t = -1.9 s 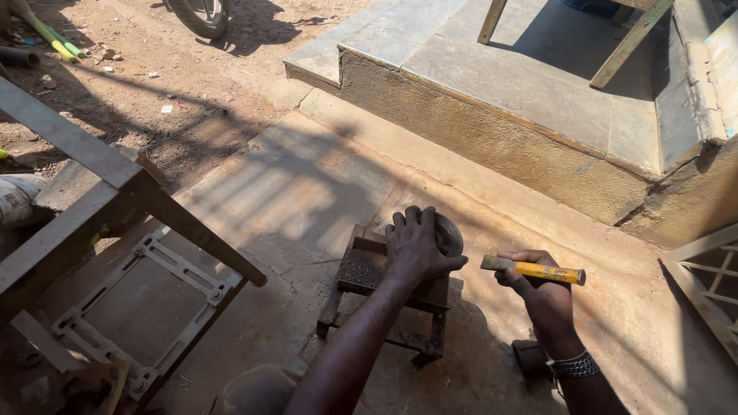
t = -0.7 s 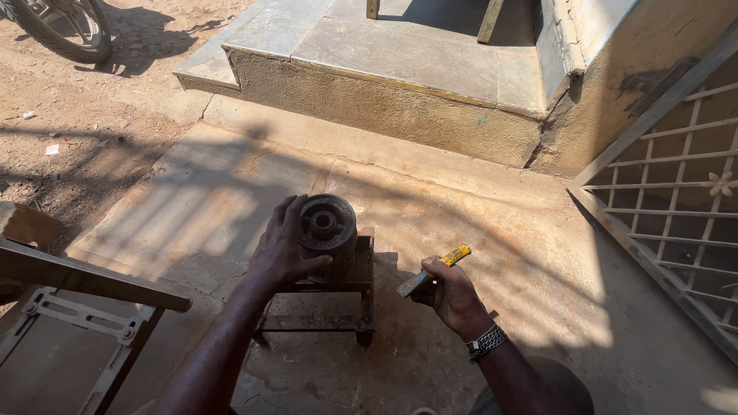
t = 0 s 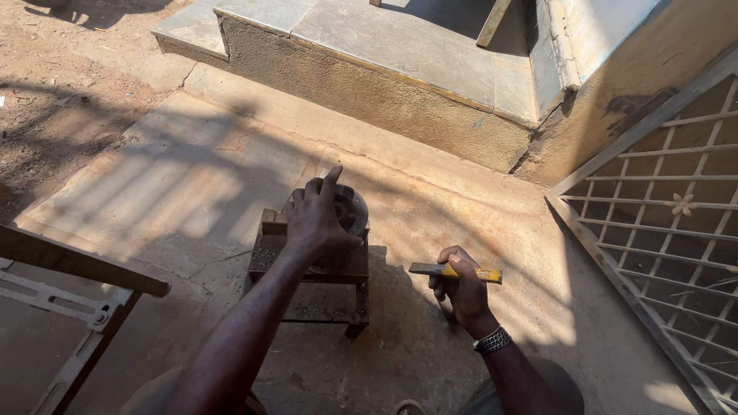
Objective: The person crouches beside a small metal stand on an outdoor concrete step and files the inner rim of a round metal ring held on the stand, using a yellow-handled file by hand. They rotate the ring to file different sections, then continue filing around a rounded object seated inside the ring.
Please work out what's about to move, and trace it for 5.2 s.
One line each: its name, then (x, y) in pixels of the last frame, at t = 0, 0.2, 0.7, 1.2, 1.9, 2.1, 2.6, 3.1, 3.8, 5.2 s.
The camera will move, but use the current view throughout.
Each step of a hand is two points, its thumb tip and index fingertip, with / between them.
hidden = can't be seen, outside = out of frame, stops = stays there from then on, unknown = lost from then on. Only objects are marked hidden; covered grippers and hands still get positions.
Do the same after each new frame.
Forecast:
yellow-handled flat metal tool (file/chisel): (455, 272) (444, 265) (402, 196) (400, 201) (394, 200) (397, 201) (401, 198) (404, 200) (412, 197) (388, 210)
left hand: (357, 244)/(338, 167) (367, 242)/(332, 167) (375, 233)/(334, 181) stops
right hand: (456, 257)/(441, 262) (435, 252)/(428, 255) (387, 187)/(388, 192) (384, 191)/(389, 197) (387, 189)/(391, 195) (383, 188)/(389, 195) (386, 186)/(391, 194) (385, 188)/(391, 195) (397, 189)/(396, 194) (382, 199)/(385, 204)

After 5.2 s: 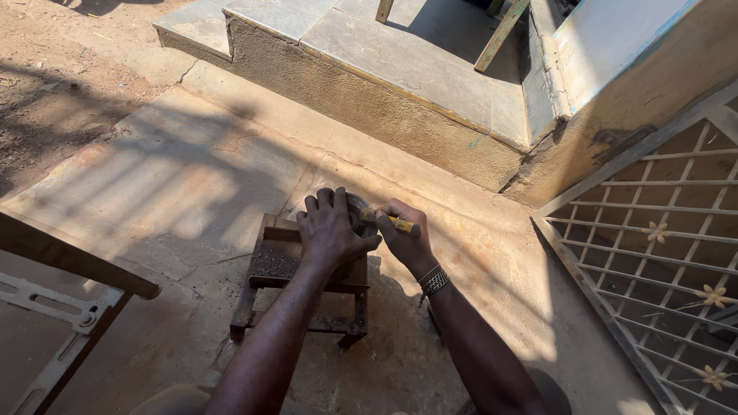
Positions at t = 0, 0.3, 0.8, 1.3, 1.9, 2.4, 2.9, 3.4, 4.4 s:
yellow-handled flat metal tool (file/chisel): (391, 221) (403, 214) (397, 226) (400, 219) (414, 219) (416, 218) (414, 220) (403, 226) (414, 220)
right hand: (386, 211)/(387, 216) (393, 206)/(394, 212) (386, 220)/(390, 221) (388, 211)/(393, 212) (399, 207)/(400, 210) (399, 206)/(402, 210) (399, 209)/(400, 213) (391, 214)/(393, 220) (401, 211)/(404, 218)

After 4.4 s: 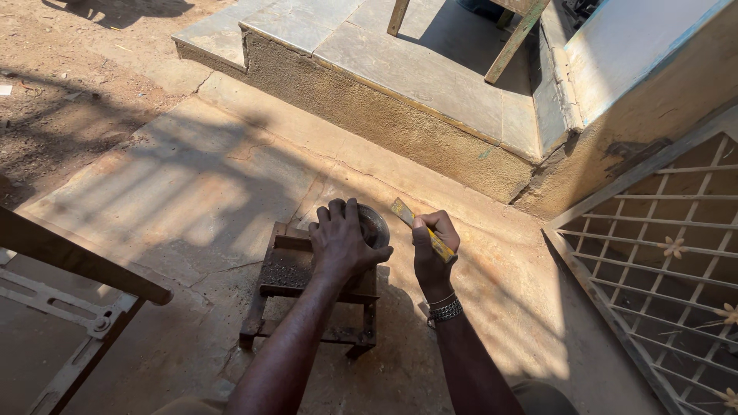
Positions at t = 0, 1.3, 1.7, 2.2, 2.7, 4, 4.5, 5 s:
yellow-handled flat metal tool (file/chisel): (424, 231) (431, 233) (413, 237) (414, 238) (413, 243) (413, 241) (411, 239) (405, 245)
right hand: (412, 221)/(414, 229) (415, 220)/(416, 225) (402, 229)/(408, 232) (408, 229)/(414, 234) (409, 231)/(413, 237) (405, 231)/(409, 235) (406, 229)/(410, 231) (398, 235)/(404, 234)

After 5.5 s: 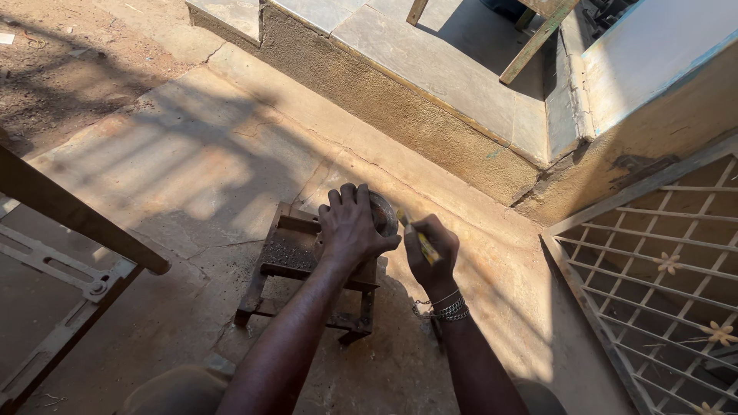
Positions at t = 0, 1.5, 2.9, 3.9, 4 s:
yellow-handled flat metal tool (file/chisel): (420, 240) (442, 244) (416, 236) (416, 233) (427, 231)
left hand: (398, 242)/(358, 190) (391, 246)/(357, 189) (371, 260)/(356, 187) (388, 253)/(350, 185) (386, 255)/(348, 185)

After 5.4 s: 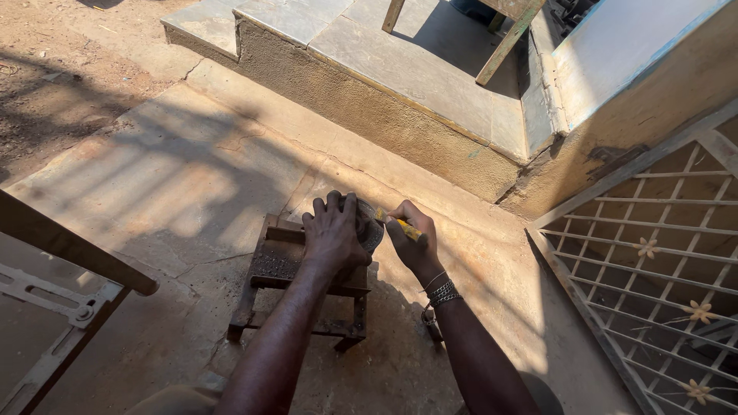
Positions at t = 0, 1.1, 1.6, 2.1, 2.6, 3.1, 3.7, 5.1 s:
yellow-handled flat metal tool (file/chisel): (400, 225) (404, 216) (404, 215) (405, 222) (408, 230) (408, 231) (420, 225) (423, 302)
right hand: (399, 214)/(403, 218) (391, 209)/(395, 214) (390, 208)/(393, 212) (397, 216)/(401, 223) (399, 225)/(405, 229) (401, 223)/(405, 229) (405, 217)/(406, 219) (407, 296)/(406, 302)

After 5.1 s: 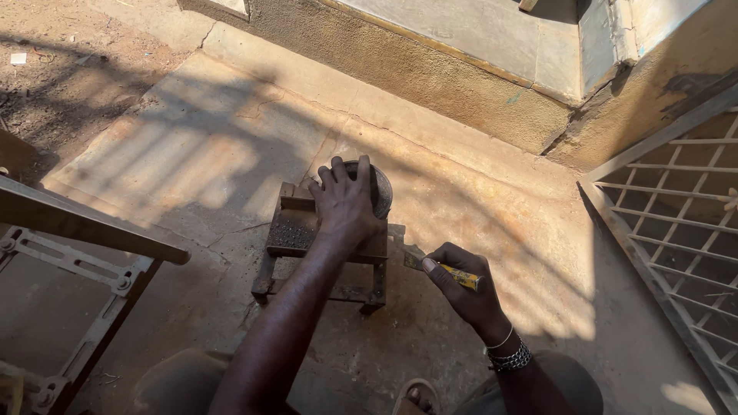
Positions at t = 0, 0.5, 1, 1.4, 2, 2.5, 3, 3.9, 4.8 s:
yellow-handled flat metal tool (file/chisel): (444, 270) (443, 214) (434, 215) (420, 218) (403, 209) (402, 202) (398, 197) (424, 208) (411, 227)
round metal ring housing with domed center: (364, 194) (321, 158) (364, 204) (371, 223) (360, 207) (357, 199) (347, 203) (357, 202) (353, 205)
left hand: (385, 230)/(362, 156) (294, 161)/(305, 124) (305, 184)/(349, 169) (329, 202)/(362, 195) (316, 186)/(330, 175) (367, 236)/(328, 161) (361, 236)/(321, 162) (368, 236)/(331, 169) unknown
right hand: (426, 264)/(426, 269) (457, 203)/(435, 202) (450, 206)/(425, 202) (420, 208)/(404, 201) (391, 200)/(384, 198) (389, 194)/(384, 193) (397, 190)/(383, 187) (398, 211)/(412, 198) (393, 223)/(401, 223)

